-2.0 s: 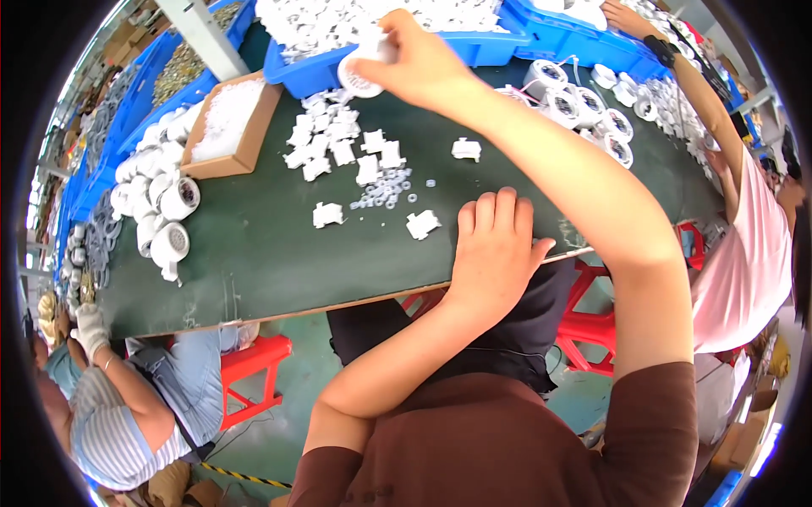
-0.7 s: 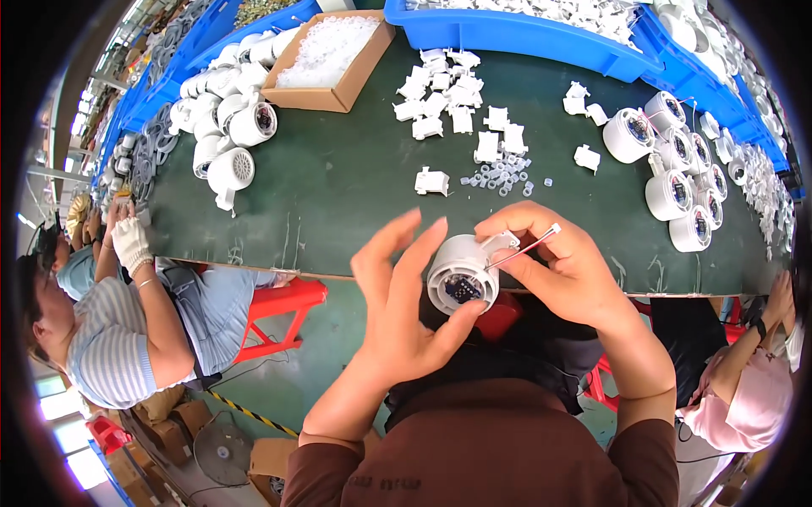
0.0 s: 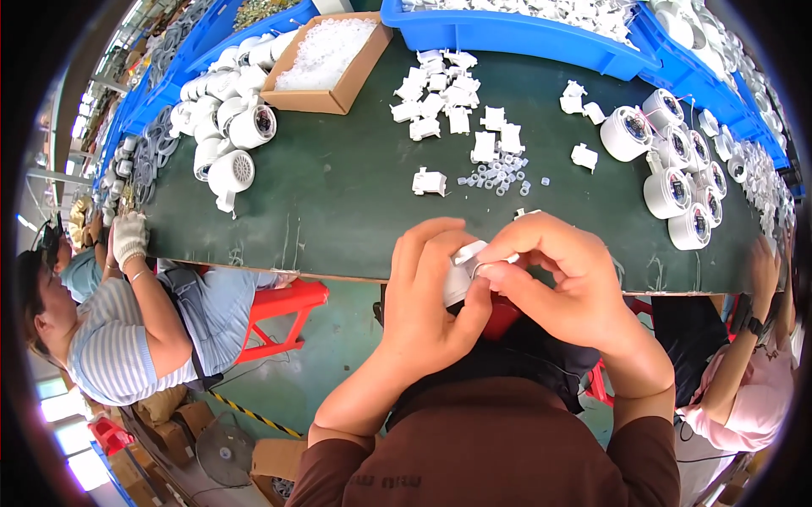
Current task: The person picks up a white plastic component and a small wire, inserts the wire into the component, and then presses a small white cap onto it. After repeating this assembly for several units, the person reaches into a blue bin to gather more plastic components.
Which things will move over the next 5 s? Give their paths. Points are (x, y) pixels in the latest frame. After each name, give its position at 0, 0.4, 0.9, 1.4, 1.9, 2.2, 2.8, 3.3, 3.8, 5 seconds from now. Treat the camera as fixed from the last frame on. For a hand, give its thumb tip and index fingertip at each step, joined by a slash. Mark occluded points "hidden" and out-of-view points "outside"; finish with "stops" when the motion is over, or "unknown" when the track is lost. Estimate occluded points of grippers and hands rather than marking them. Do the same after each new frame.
white cylindrical housing with wire: (461, 274) (462, 265) (454, 278) (451, 291) (457, 275) (456, 266) (473, 258) (474, 269) (486, 267) (476, 282)
small white plastic cap: (525, 214) (525, 214) (525, 214) (523, 228) (504, 226) (489, 251) (478, 243) (493, 254) (501, 252) (496, 263)
small translucent ring: (544, 181) (544, 181) (544, 181) (544, 181) (544, 181) (544, 181) (544, 181) (544, 181) (522, 247) hidden
left hand: (477, 281)/(471, 235) (461, 258)/(460, 238) (457, 269)/(457, 254) (460, 269)/(464, 257) (470, 250)/(471, 241) (466, 247)/(469, 224) (480, 264)/(474, 223) (490, 266)/(493, 236) (499, 265)/(495, 237) (485, 274)/(484, 264)
right hand: (495, 273)/(482, 258) (482, 258)/(482, 245) (515, 263)/(507, 246) (532, 244)/(523, 217) (510, 246)/(502, 200) (494, 274)/(490, 227) (482, 275)/(485, 234) (551, 205)/(550, 187) (529, 248)/(522, 237) (513, 244)/(499, 245)

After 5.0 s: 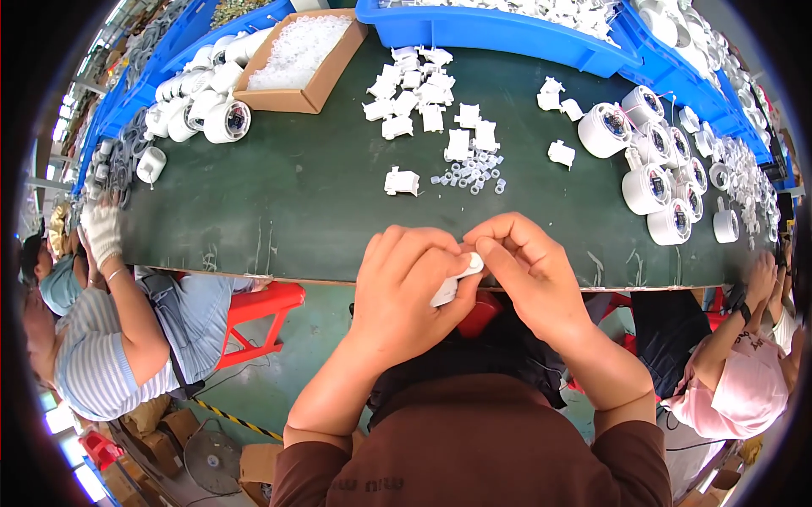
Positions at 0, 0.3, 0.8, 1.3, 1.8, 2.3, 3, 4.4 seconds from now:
white cylindrical housing with wire: (448, 285) (307, 245) (185, 167) stops
white cylindrical housing with wire: (604, 129) (604, 129) (624, 123) (611, 170) (493, 260) (467, 264) (473, 270) (449, 270)
small white plastic cap: (561, 153) (561, 153) (561, 153) (561, 153) (561, 153) (561, 153) (561, 153) (506, 238)
left hand: (458, 274)/(457, 265) (321, 243)/(302, 218) (350, 242)/(325, 197) (453, 272)/(464, 243) (513, 279)/(494, 216) (469, 254)/(475, 239) (476, 261)/(481, 246) (453, 250)/(455, 237)
right hand: (486, 243)/(472, 244) (589, 163)/(612, 136) (615, 138)/(628, 102) (593, 203)/(623, 139) (515, 291)/(522, 219) (500, 262)/(498, 249) (499, 260)/(500, 255) (503, 263)/(498, 217)

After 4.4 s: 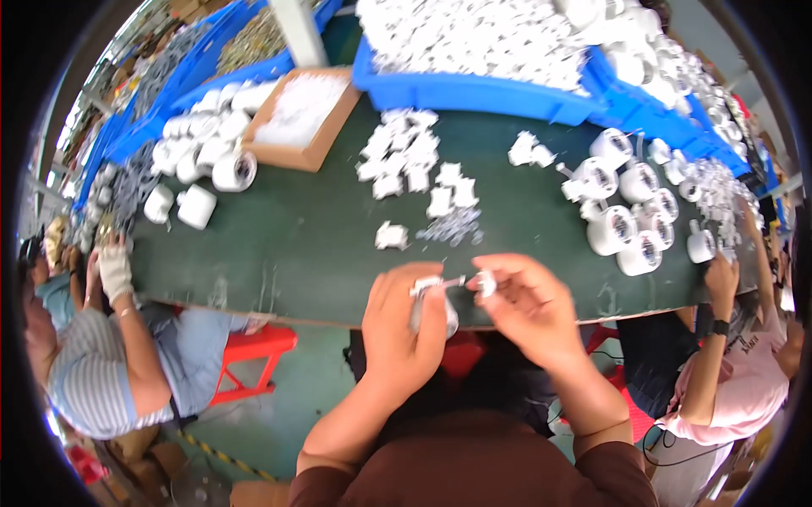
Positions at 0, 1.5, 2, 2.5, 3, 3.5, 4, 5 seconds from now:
white cylindrical housing with wire: (434, 312) (440, 325) (432, 327) (444, 325) (444, 328) (433, 334) (188, 226) (188, 226)
small white plastic cap: (483, 283) (446, 310) (444, 308) (453, 307) (448, 314) (444, 312) hidden hidden
small translucent ring: hidden (450, 243) (452, 241) (453, 303) hidden hidden hidden hidden
left hand: (437, 295)/(439, 284) (448, 317)/(444, 289) (445, 317)/(439, 296) (452, 318)/(451, 296) (452, 320)/(447, 298) (440, 319)/(435, 310) (289, 273)/(272, 242) (392, 260)/(391, 229)
right hand: (482, 305)/(476, 265) (476, 313)/(464, 293) (467, 245)/(462, 238) (476, 310)/(467, 302) (458, 311)/(452, 299) (458, 308)/(448, 300) (504, 224)/(501, 218) (476, 71)/(496, 42)

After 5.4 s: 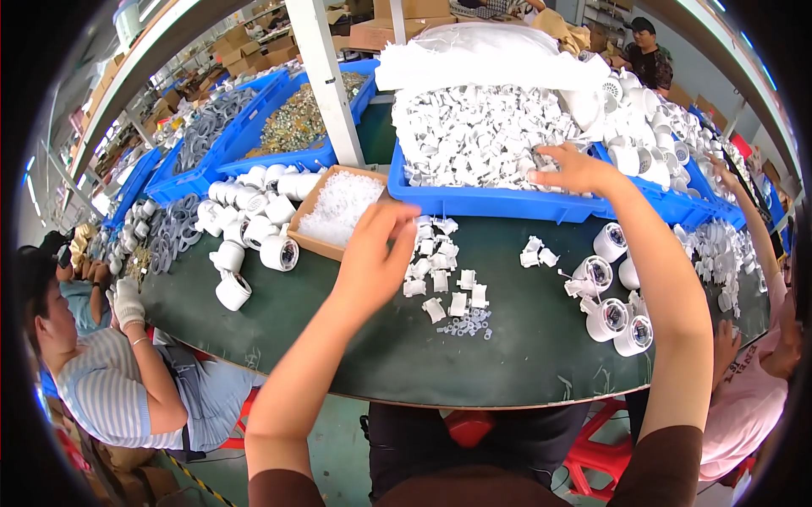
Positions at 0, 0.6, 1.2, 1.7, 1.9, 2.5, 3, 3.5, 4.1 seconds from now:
handful of white plastic caps: hidden (494, 172) (495, 166) (496, 165) (501, 163) (511, 189) (524, 250) stops
small white plastic cap: hidden hidden hidden hidden hidden (517, 364) (517, 364) (514, 390) hidden
left hand: (411, 232)/(413, 218) (483, 169)/(457, 153) (502, 196)/(469, 149) (500, 191)/(494, 155) (502, 187)/(498, 150) (507, 209)/(515, 178) (506, 268)/(529, 243) (485, 241)/(521, 229) (503, 344)/(509, 342)
right hand: (529, 179)/(538, 151) (505, 188)/(517, 151) (512, 190)/(510, 148) (503, 184)/(500, 148) (503, 178)/(498, 150) (517, 207)/(521, 172) (537, 277)/(528, 236) (527, 408)/(510, 384) (585, 297)/(581, 276)

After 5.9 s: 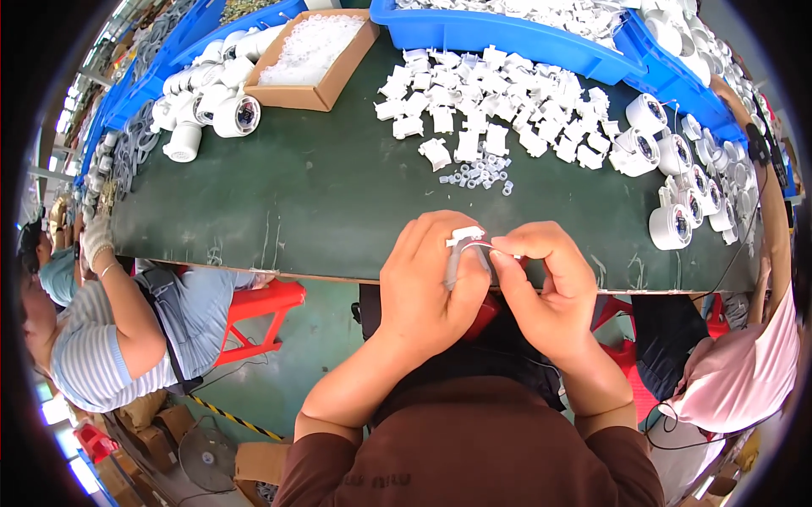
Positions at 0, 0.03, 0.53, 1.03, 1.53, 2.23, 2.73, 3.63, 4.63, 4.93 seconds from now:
white cylindrical housing with wire: (466, 262) (466, 263) (462, 283) (451, 279) (451, 279) (452, 273) (419, 264) (435, 255) (455, 274) (453, 275)
small white plastic cap: hidden hidden (591, 156) (571, 150) (552, 172) (573, 196) (538, 231) (437, 241) (472, 256) (472, 254)
left hand: (472, 255)/(474, 237) (471, 255)/(474, 239) (469, 268)/(468, 254) (443, 255)/(457, 254) (448, 258)/(463, 257) (439, 248)/(451, 243) (418, 236)/(424, 227) (446, 263)/(444, 223) (467, 270)/(471, 244) (470, 268)/(475, 241)
right hand: (502, 261)/(498, 249) (499, 260)/(496, 247) (505, 268)/(498, 251) (566, 160)/(566, 147) (578, 193)/(560, 175) (578, 202)/(578, 182) (548, 247)/(532, 211) (453, 271)/(455, 228) (523, 216)/(519, 209) (519, 194)/(515, 185)

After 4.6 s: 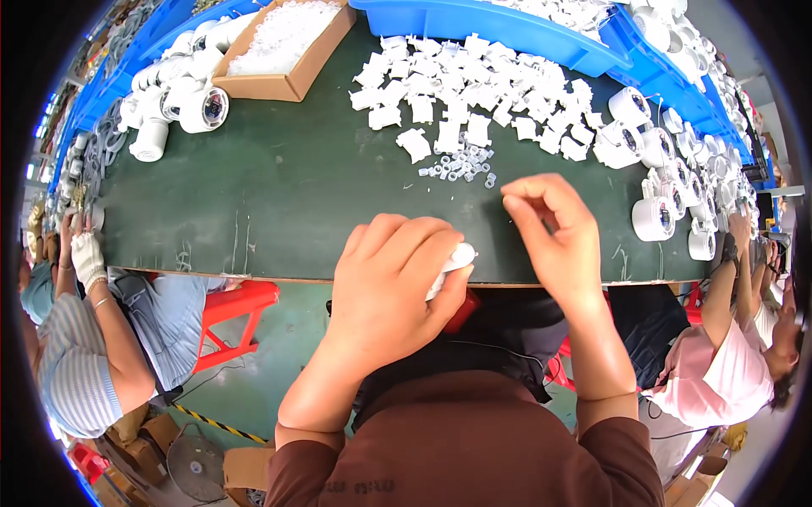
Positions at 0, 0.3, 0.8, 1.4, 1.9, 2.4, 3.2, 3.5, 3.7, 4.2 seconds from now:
white cylindrical housing with wire: (441, 275) (440, 276) (443, 270) (444, 264) (437, 269) (169, 142) stops
white cylindrical housing with wire: (653, 218) (653, 218) (653, 218) (653, 218) (653, 218) (655, 216) (467, 267) (458, 263) stops
small translucent ring: (488, 184) (488, 183) (475, 249) hidden hidden hidden hidden hidden hidden hidden
left hand: (450, 267)/(455, 240) (454, 265)/(459, 237) (453, 265)/(453, 239) (456, 259)/(453, 233) (440, 262)/(444, 248) (289, 214)/(264, 182) (476, 265)/(478, 230) (456, 250)/(467, 237) (452, 249)/(463, 234) (465, 252)/(466, 239)
right hand: (507, 208)/(503, 201) (502, 186)/(498, 177) (491, 253)/(478, 239) (476, 242)/(472, 235) (464, 244)/(452, 236) (641, 218)/(676, 200) (518, 255)/(504, 216) (494, 263)/(494, 245) (483, 261)/(484, 245) (497, 255)/(486, 244)

